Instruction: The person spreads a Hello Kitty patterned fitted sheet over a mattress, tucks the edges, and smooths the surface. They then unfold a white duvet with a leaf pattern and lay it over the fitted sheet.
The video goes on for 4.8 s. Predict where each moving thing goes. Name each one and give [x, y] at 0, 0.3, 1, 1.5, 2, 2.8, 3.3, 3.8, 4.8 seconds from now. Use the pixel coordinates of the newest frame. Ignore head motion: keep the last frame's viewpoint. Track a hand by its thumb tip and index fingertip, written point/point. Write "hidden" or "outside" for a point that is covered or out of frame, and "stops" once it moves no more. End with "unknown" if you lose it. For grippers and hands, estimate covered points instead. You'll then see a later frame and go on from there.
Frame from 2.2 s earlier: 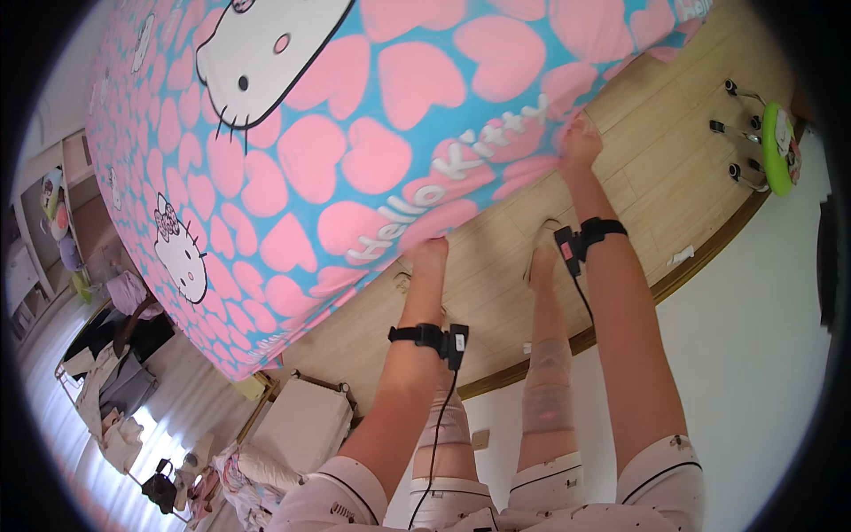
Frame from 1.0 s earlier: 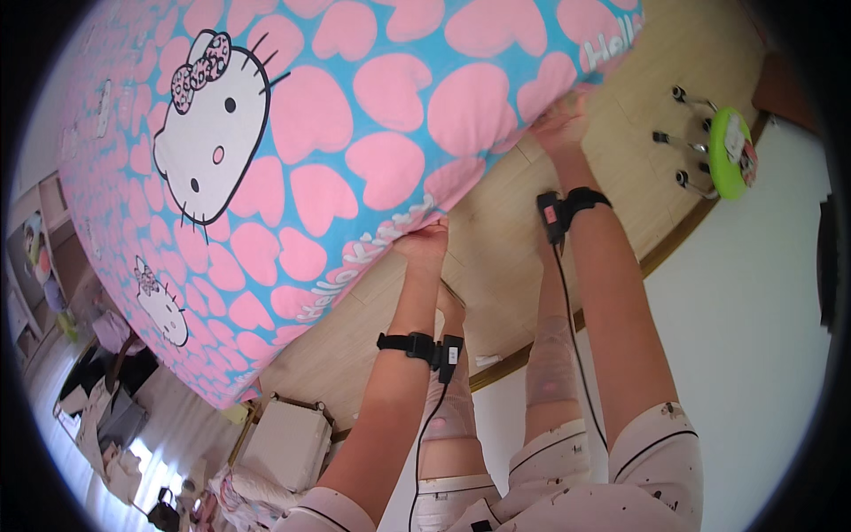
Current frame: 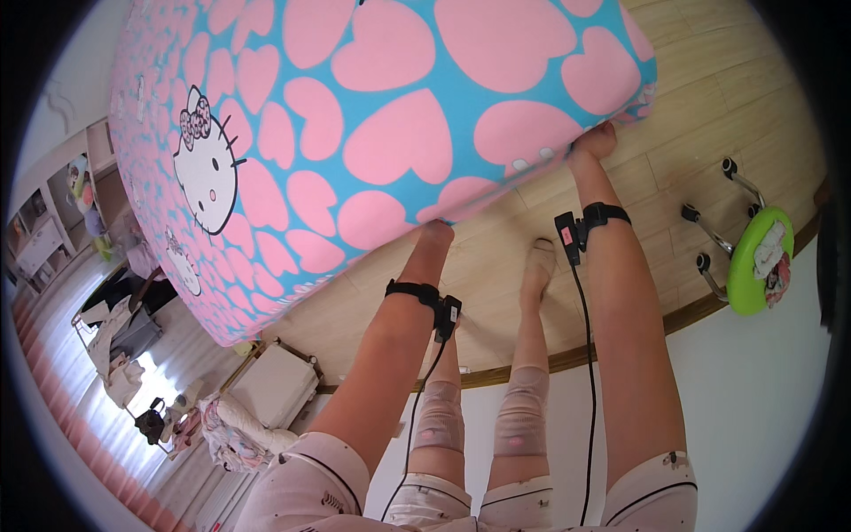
pink and blue Hello Kitty sheet: [312, 133] [310, 115] [259, 38] stops
left hand: [410, 216]/[421, 209] [409, 207]/[420, 203] [461, 257]/[463, 261] [394, 319]/[394, 313] [260, 397]/[265, 398] [256, 447]/[259, 446] [283, 464]/[285, 462] [247, 454]/[249, 452] [219, 456]/[218, 454]
right hand: [603, 115]/[591, 109] [601, 118]/[591, 116] [643, 170]/[651, 187] [537, 368]/[536, 354] [217, 431]/[219, 419] [161, 345]/[164, 341] [216, 417]/[219, 416] [197, 403]/[201, 399] [213, 448]/[214, 445]

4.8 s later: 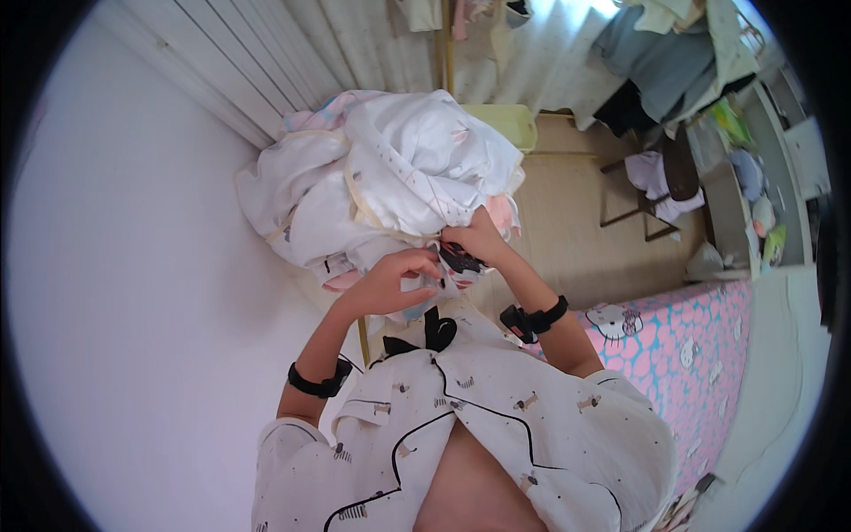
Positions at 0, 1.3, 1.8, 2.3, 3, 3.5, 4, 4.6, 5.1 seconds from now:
white leaf-patterned duvet: [386, 173] [623, 459] [693, 402] [676, 399] [704, 363] [701, 340] [727, 354] [750, 361] [727, 335]
left hand: [428, 284]/[431, 270] [524, 269]/[528, 255] [718, 359]/[725, 350] [675, 353]/[678, 362] [720, 297]/[722, 306] [774, 280]/[777, 285] [780, 274]/[781, 276] [774, 315]/[772, 322] [786, 289]/[785, 297]
right hand: [446, 231]/[442, 208] [646, 525]/[648, 523] [669, 485]/[665, 483] [649, 380]/[661, 379] [700, 359]/[711, 352] [671, 357]/[675, 357] [699, 416]/[698, 418] [777, 321]/[781, 326] [700, 327]/[696, 333]

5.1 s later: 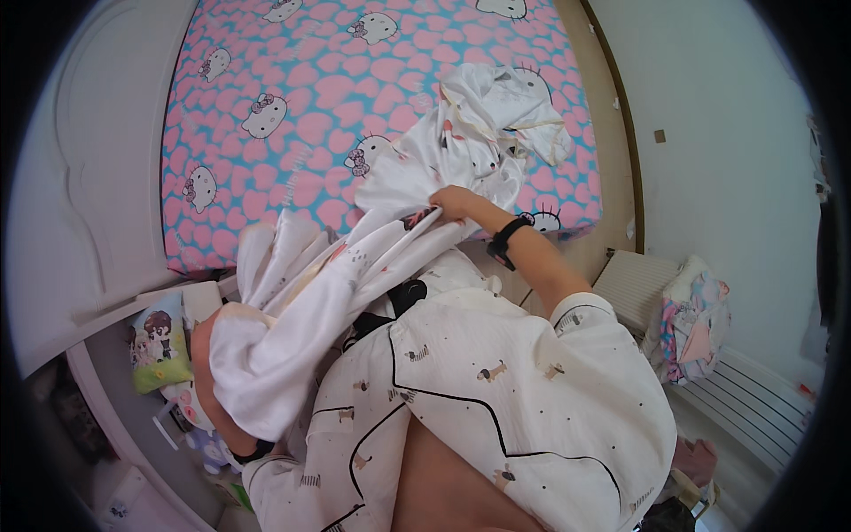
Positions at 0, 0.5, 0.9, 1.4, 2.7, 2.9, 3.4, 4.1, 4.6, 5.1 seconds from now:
white leaf-patterned duvet: [406, 206] [339, 93] [389, 128] [383, 119] [336, 115] [306, 128] [311, 116] [321, 92] [340, 82] [364, 82]
left hand: [263, 344]/[248, 316] [173, 55]/[154, 51] [308, 192]/[303, 186] [371, 205]/[371, 217] [136, 211]/[150, 199] [126, 242]/[138, 229] [185, 230]/[188, 233] [134, 146]/[129, 148] [256, 176]/[252, 181] [345, 156]/[341, 160]
right hand: [437, 220]/[435, 210] [430, 4]/outside [486, 182]/[497, 184] [431, 182]/[434, 188] [434, 204]/[430, 213] [403, 203]/[405, 212] [403, 213]/[432, 220] [247, 183]/[241, 175] [400, 167]/[399, 171] [443, 110]/[445, 106]

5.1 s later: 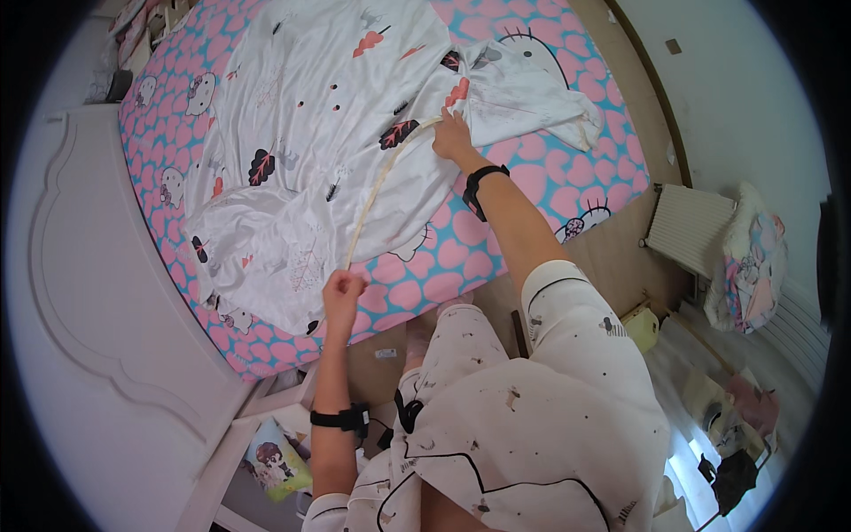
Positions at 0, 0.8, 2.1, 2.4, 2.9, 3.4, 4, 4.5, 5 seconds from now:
white leaf-patterned duvet: [332, 146] [359, 159] [352, 221] [316, 169] [340, 131] [338, 170] [319, 206] [352, 182] [444, 133]
left hand: [359, 276]/[357, 281] [353, 294]/[361, 283] [268, 375]/[274, 359] [139, 290]/[147, 271] [241, 316]/[246, 310] [241, 318]/[249, 311] [178, 338]/[180, 327] [274, 313]/[272, 307] [567, 238]/[550, 220]
right hand: [439, 136]/[439, 127] [402, 298]/[394, 292] [580, 278]/[566, 265] [578, 77]/[567, 61] [611, 218]/[601, 204] [594, 240]/[582, 233] [657, 221]/[640, 197] [605, 246]/[595, 235] [561, 240]/[546, 237]

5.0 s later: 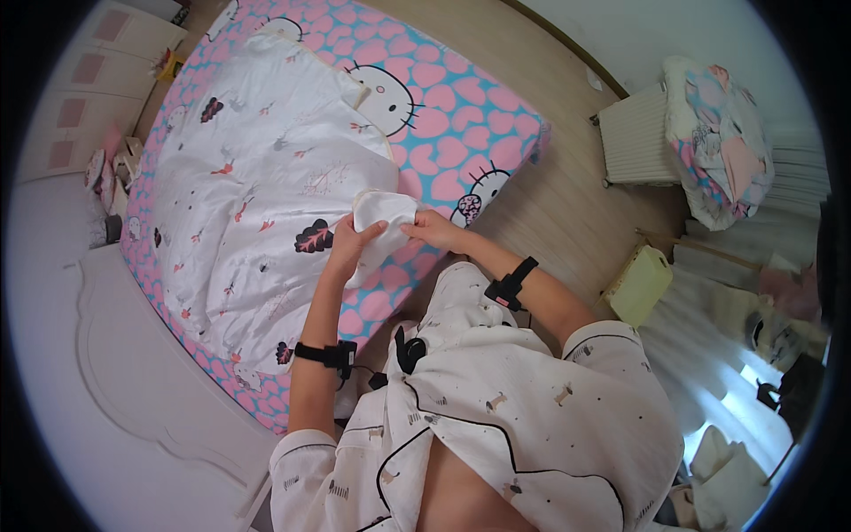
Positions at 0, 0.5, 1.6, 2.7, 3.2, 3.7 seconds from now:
white leaf-patterned duvet: [266, 199] [296, 184] [346, 178] [469, 119] [409, 111] [376, 117]
left hand: [383, 224]/[376, 216] [448, 268]/[445, 252] [525, 219]/[521, 208] [604, 150]/[595, 143] [602, 125]/[594, 127] [688, 184]/[694, 181]
right hand: [402, 227]/[397, 230] [423, 174]/[413, 187] [538, 204]/[528, 196] [582, 74]/[583, 78] [532, 70]/[527, 78] [399, 90]/[416, 104]

